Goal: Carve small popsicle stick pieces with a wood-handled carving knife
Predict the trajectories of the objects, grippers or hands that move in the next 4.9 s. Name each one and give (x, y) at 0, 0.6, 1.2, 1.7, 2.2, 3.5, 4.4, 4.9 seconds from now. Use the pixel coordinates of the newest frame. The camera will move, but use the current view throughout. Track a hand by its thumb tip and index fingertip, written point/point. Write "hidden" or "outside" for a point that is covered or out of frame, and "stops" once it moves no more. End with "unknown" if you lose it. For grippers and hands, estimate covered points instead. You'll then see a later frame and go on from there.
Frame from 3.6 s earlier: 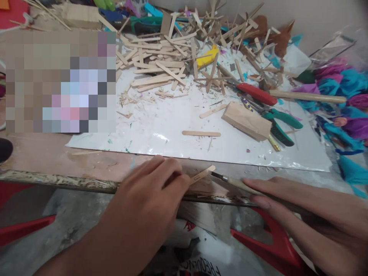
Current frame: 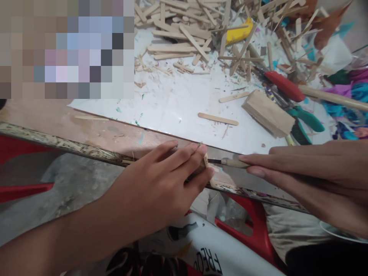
wood-handled carving knife: (241, 164) (242, 160) (240, 158) hidden hidden (255, 166) hidden hidden
popsicle stick with carved marks: (207, 165) (207, 167) (207, 169) (202, 168) (202, 169) (199, 168) (201, 163) (201, 163)
right hand: (259, 171)/(241, 171) (258, 163)/(234, 159) (265, 164)/(235, 160) unknown

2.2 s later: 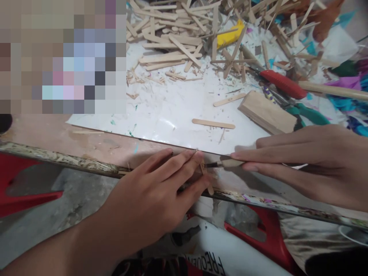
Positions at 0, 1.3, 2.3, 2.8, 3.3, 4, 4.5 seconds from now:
wood-handled carving knife: hidden (253, 171) hidden hidden (252, 174) (246, 184) (251, 185)
popsicle stick with carved marks: (205, 172) (202, 172) (204, 167) (204, 167) hidden hidden (196, 169)

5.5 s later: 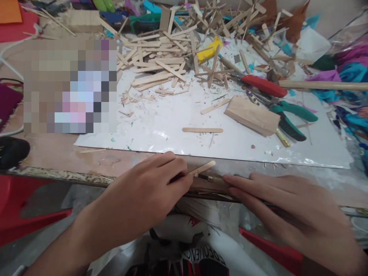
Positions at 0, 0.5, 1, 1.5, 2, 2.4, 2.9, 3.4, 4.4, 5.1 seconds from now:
wood-handled carving knife: (230, 184) (237, 181) (272, 175) (255, 177) (241, 174) (268, 183) (248, 187) (242, 185) (240, 184) (239, 184)
popsicle stick with carved marks: (197, 171) (198, 172) (200, 160) (190, 164) (204, 175) (207, 179) stops
left hand: (178, 179)/(194, 177) (178, 181)/(190, 183) (175, 164)/(201, 154) (217, 178)/(213, 183) (176, 177)/(189, 179) (186, 189)/(202, 185) (178, 198)/(201, 185) (177, 197)/(201, 188) (179, 196)/(202, 186) (197, 197)/(200, 187)
right hand: (237, 186)/(219, 181) (229, 207)/(227, 182) (263, 178)/(255, 167) (214, 180)/(217, 193) (224, 177)/(239, 197) (260, 184)/(240, 172) (257, 188)/(232, 171) (260, 190)/(232, 173) (256, 188)/(227, 175) (250, 192)/(222, 174)

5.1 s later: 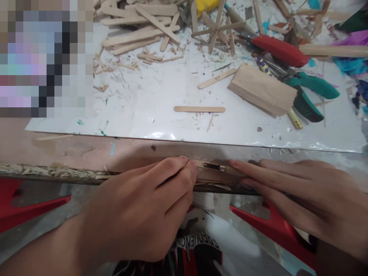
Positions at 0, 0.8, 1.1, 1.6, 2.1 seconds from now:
left hand: (190, 191)/(195, 176) (181, 182)/(194, 176) (185, 186)/(194, 176) (188, 185)/(195, 174) (181, 182)/(194, 175)
right hand: (254, 182)/(222, 162) (245, 177)/(225, 164) (244, 179)/(223, 165) (247, 177)/(224, 160) (243, 177)/(224, 163)

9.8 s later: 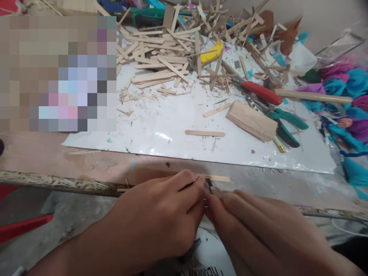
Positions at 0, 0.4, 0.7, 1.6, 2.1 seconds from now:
wood-handled carving knife: hidden (234, 220) (292, 211) (246, 147) (233, 146)
popsicle stick with carved marks: (209, 178) (210, 178) (211, 178) (209, 185) (209, 188)
left hand: (205, 197)/(204, 197) (203, 198)/(203, 193) (202, 199)/(202, 196) (203, 202)/(200, 200) (199, 200)/(194, 201)

